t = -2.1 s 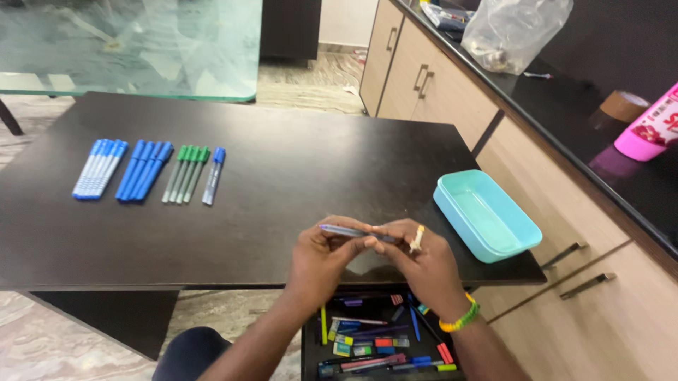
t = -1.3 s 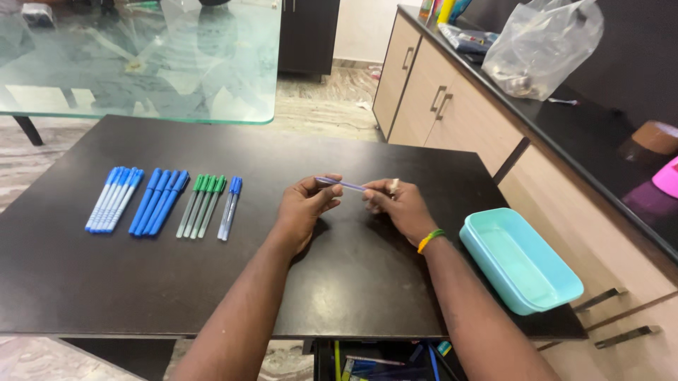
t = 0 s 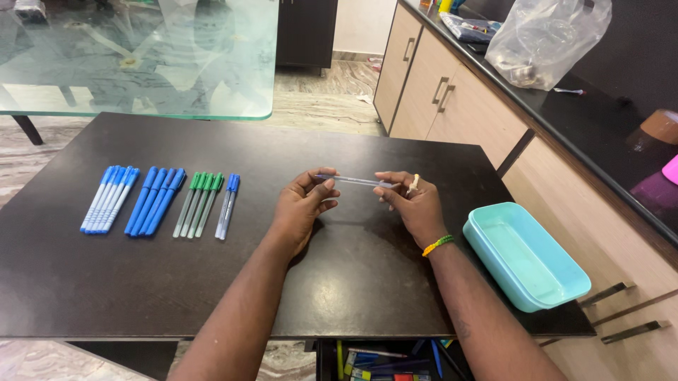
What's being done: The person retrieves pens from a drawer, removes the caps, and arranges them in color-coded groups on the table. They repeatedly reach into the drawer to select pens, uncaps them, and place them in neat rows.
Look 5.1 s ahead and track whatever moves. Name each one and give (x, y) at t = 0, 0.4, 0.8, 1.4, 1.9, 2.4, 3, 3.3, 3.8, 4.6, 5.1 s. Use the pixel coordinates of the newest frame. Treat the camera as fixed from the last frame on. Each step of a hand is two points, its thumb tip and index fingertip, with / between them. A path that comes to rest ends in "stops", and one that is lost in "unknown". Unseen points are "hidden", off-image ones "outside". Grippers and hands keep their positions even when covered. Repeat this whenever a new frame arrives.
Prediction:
clear uncapped pen with blue tip: (355, 181) (356, 182) (359, 184) (357, 186) (355, 188) (355, 204) (377, 271) (398, 328) outside (360, 364) (358, 356)
left hand: (331, 182)/(335, 174) (335, 184)/(339, 176) (336, 184)/(336, 178) (337, 185)/(334, 180) (337, 187)/(339, 182) (348, 206)/(353, 199) (375, 278)/(384, 265) (392, 338)/(407, 325) outside/(395, 376) (355, 374)/(366, 349) (349, 373)/(366, 345)
right hand: (378, 189)/(377, 180) (378, 190)/(377, 182) (376, 192)/(380, 186) (375, 195)/(379, 189) (373, 198)/(366, 189) (366, 216)/(364, 204) (398, 287)/(396, 277) (424, 347)/(420, 326) outside outside outside/(390, 367)

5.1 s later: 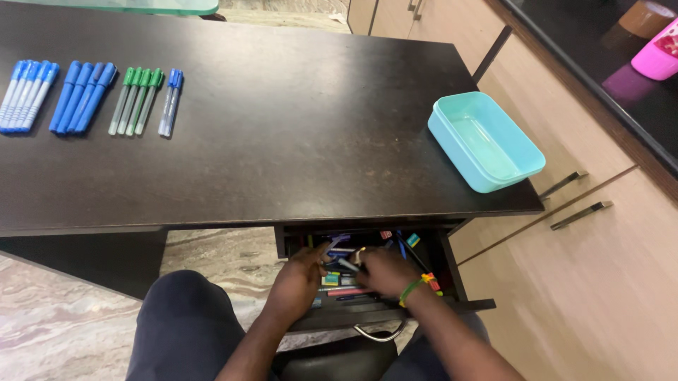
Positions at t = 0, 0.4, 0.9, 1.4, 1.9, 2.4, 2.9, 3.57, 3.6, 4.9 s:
neon yellow pen: (310, 242) (310, 242) (310, 242) (310, 242) (310, 242) hidden hidden (337, 272) (334, 273) (333, 244)
right hand: (357, 281)/(357, 266) (406, 289)/(392, 250) (388, 279)/(371, 251) (341, 294)/(331, 269) (358, 274)/(356, 261) (354, 251)/(357, 238) (323, 285)/(319, 261) (364, 280)/(351, 267) (369, 278)/(356, 264) (346, 284)/(327, 260)

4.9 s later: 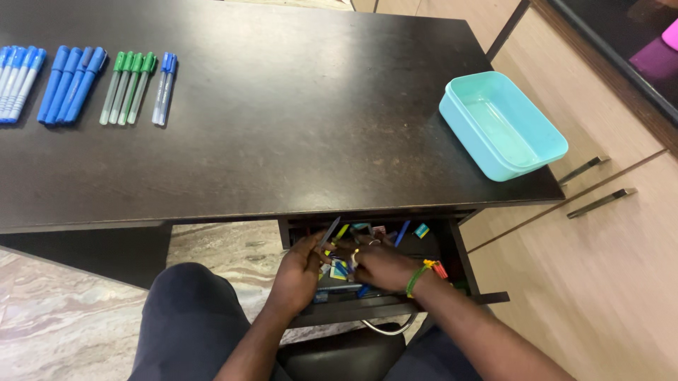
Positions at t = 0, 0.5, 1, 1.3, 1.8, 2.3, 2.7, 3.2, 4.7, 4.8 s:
right hand: (350, 279)/(330, 254) (344, 284)/(325, 253) (359, 265)/(345, 250) (358, 276)/(348, 268) (340, 279)/(336, 275) (369, 261)/(370, 253) (361, 270)/(358, 261) (362, 264)/(344, 246) (379, 246)/(374, 240) (383, 244)/(375, 237)

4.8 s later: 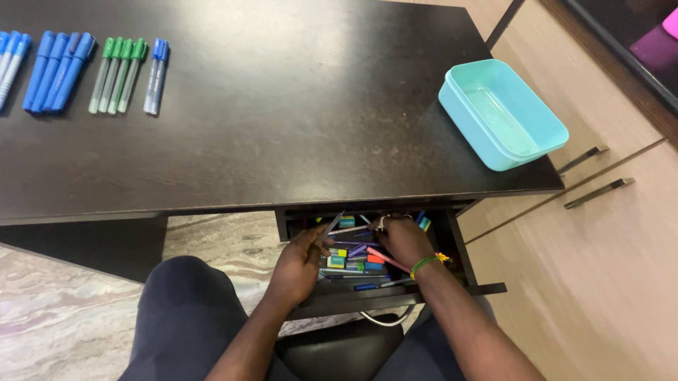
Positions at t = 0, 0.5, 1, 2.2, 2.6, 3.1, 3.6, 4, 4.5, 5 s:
right hand: (380, 235)/(372, 228) (382, 232)/(377, 218) (382, 230)/(379, 223) (373, 242)/(357, 233) (356, 261)/(344, 250) (368, 246)/(359, 232) (385, 236)/(375, 228) (377, 239)/(368, 233) (376, 243)/(372, 231) (362, 254)/(355, 241)

